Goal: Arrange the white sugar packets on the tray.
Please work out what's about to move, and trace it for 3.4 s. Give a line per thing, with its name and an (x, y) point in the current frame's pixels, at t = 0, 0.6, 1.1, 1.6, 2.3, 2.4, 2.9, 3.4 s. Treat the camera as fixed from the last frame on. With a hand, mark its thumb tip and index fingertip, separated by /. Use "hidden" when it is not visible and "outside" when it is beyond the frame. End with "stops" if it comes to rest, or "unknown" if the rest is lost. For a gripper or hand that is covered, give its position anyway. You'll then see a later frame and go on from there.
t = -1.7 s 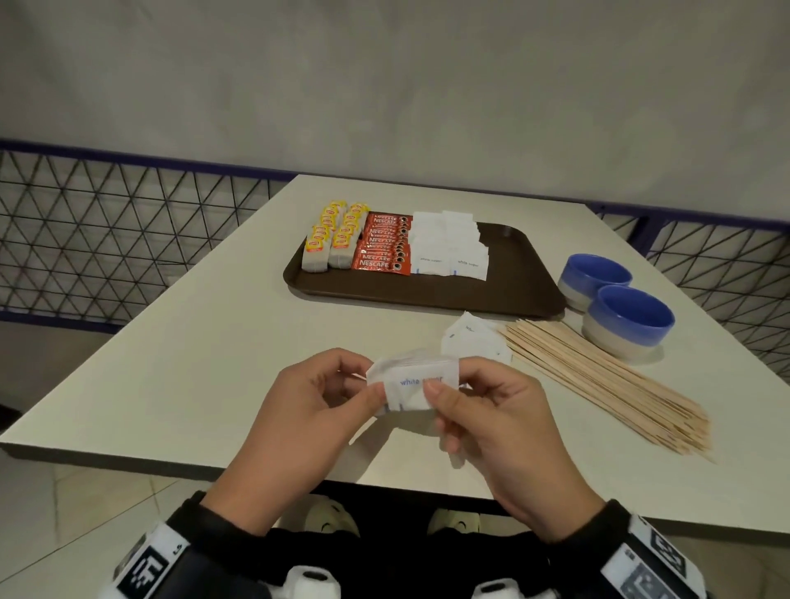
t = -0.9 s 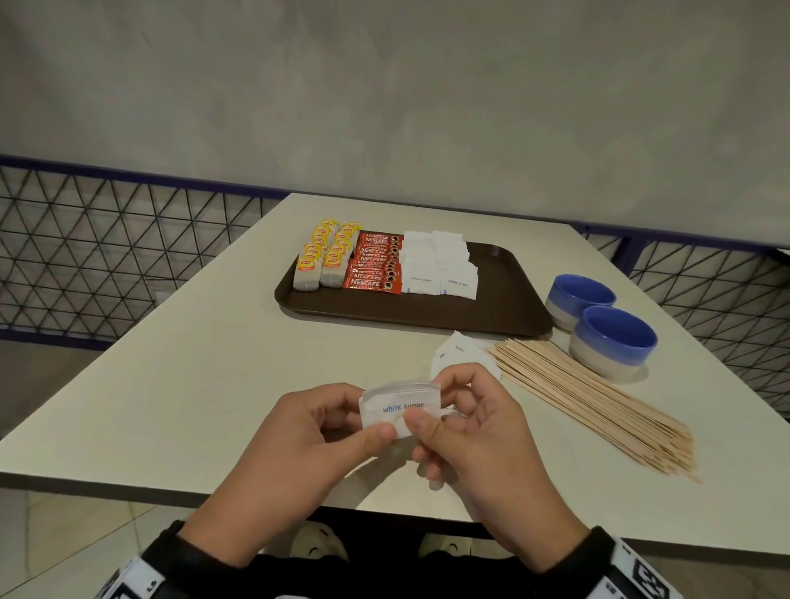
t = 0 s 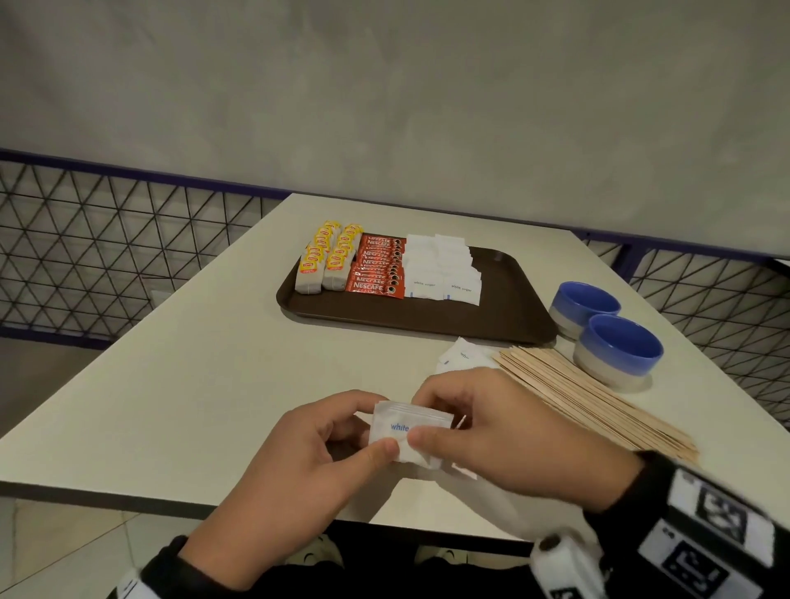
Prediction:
white sugar packet stack: (410, 432) (428, 296) stops
white sugar packet stack: hidden (470, 389) (470, 389) (470, 389) (470, 398) (470, 397) (394, 446) (397, 438)
left hand: (396, 439)/(409, 413) (372, 429)/(376, 415) (364, 427)/(369, 423) (374, 427)/(369, 426) (360, 416)/(368, 421) (356, 412)/(364, 420) (391, 432)/(389, 429) (376, 423)/(386, 435)
right hand: (408, 433)/(409, 435) (429, 292)/(435, 293) (421, 296)/(434, 282) (421, 309)/(433, 290) (467, 413)/(472, 376) (463, 409)/(478, 381) (397, 452)/(407, 446) (413, 449)/(414, 446)

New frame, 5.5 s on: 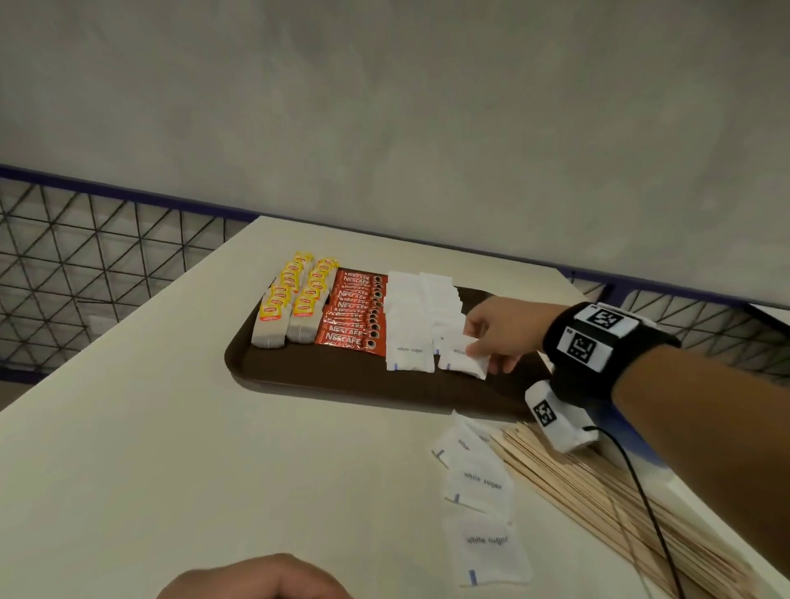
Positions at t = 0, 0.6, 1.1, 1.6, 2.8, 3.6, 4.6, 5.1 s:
white sugar packet stack: (479, 483) (479, 483) (479, 483) (474, 480) outside outside outside (432, 359)

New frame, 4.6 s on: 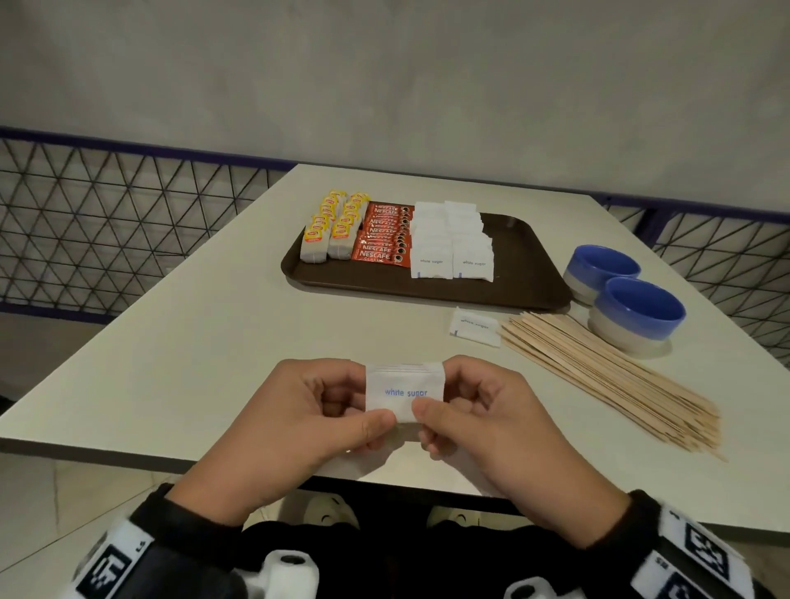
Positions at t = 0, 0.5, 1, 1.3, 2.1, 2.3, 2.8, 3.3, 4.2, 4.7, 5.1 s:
white sugar packet stack: (405, 392) (445, 254) (440, 276) (438, 281) (430, 276) stops
white sugar packet: (475, 327) (475, 327) (475, 327) (475, 327) (475, 327) (472, 327) (447, 330) (492, 400) (406, 393) (401, 388) (403, 411)
white sugar packet: (487, 389) (487, 389) (487, 389) (487, 389) (487, 389) (487, 389) (487, 389) (461, 396) hidden hidden hidden
left hand: (386, 421)/(398, 400) (389, 401)/(380, 345) (363, 399)/(374, 385) (367, 385)/(370, 382) (360, 383)/(369, 381) (365, 381)/(366, 385) (362, 382)/(365, 373) (355, 378)/(369, 375) (379, 395)/(391, 387) (374, 390)/(381, 395) (384, 393)/(392, 409)
right hand: (410, 409)/(417, 405) (452, 265)/(453, 258) (443, 278)/(445, 264) (435, 277)/(443, 247) (454, 291)/(466, 288) (467, 332)/(485, 325) (445, 334)/(444, 316) (486, 416)/(487, 383) (400, 389)/(415, 401) (410, 392)/(406, 396) (400, 397)/(405, 399)

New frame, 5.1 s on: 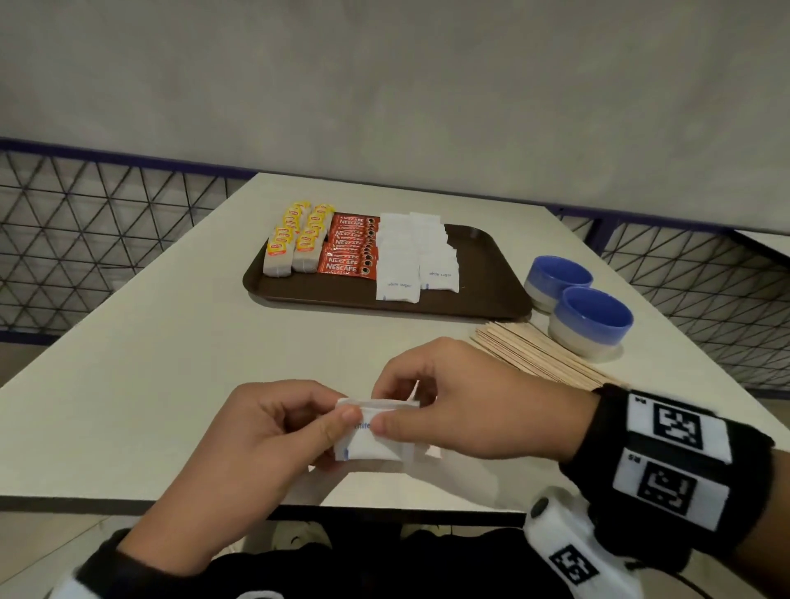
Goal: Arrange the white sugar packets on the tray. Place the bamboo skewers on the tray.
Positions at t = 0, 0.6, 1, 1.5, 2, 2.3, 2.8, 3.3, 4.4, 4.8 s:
white sugar packet: (375, 431) (453, 281) (442, 293) (437, 292) (444, 292) stops
bundle of bamboo skewers: (543, 356) (543, 356) (543, 356) (543, 356) (543, 356) (543, 356) (621, 392) (577, 400) (493, 415) (481, 424)
left hand: (355, 414)/(364, 430) (346, 417)/(345, 402) (346, 427)/(339, 415) (346, 421)/(339, 413) (346, 407)/(333, 403) (332, 398)/(336, 399) (341, 413)/(337, 399) (331, 400)/(344, 416) (340, 411)/(350, 421) (416, 458)/(429, 470)
right hand: (372, 417)/(377, 418) (455, 276)/(460, 279) (441, 284)/(450, 277) (440, 305)/(449, 281) (524, 387)/(543, 362) (556, 416)/(588, 385) (574, 417)/(581, 389) (552, 410)/(540, 392) (487, 404)/(489, 404) (471, 407)/(470, 395)

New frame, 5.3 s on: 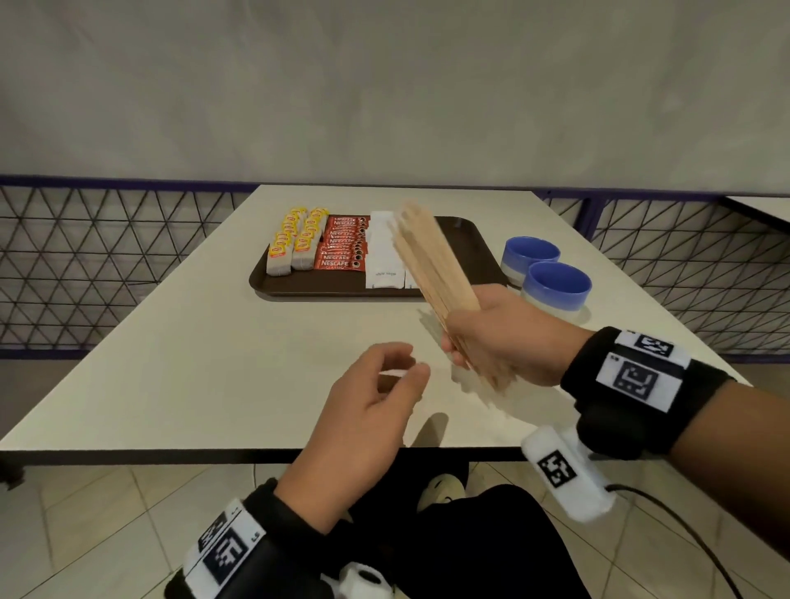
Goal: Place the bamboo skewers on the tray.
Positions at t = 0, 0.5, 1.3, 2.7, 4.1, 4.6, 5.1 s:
bundle of bamboo skewers: (449, 294) (377, 241) (372, 284) (370, 218) (453, 239) (455, 248) (457, 247)
left hand: (423, 362)/(420, 343) (433, 222)/(398, 199) (404, 231)/(382, 162) (319, 289)/(361, 267) unknown
right hand: (442, 322)/(434, 317) (356, 318)/(356, 317) (340, 337)/(343, 334) (295, 264)/(311, 259) (442, 247)/(456, 244) (443, 247)/(455, 247) (460, 237)/(467, 243)

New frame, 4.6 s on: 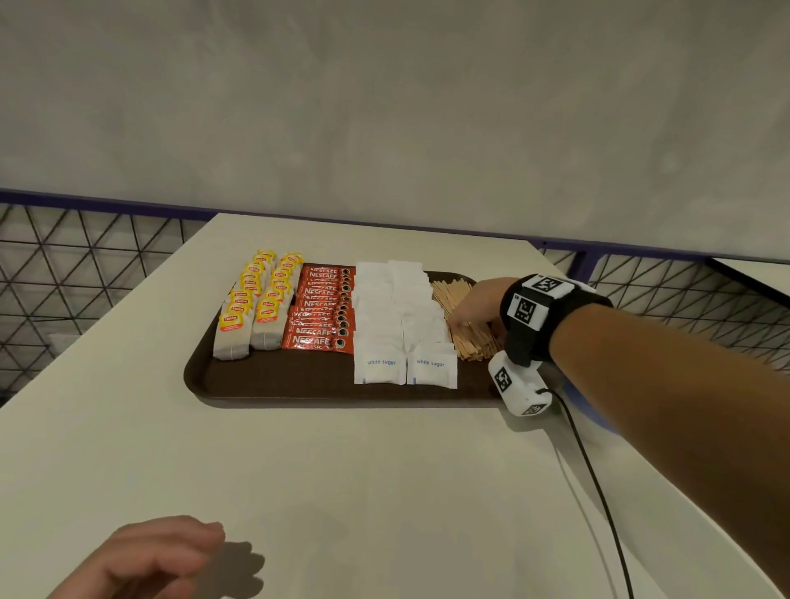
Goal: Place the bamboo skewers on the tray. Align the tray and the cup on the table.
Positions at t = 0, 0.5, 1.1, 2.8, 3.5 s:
right hand: (452, 323)/(464, 319) (475, 312)/(480, 317) (464, 318)/(464, 308) (491, 366)/(478, 379) (520, 381)/(489, 350)

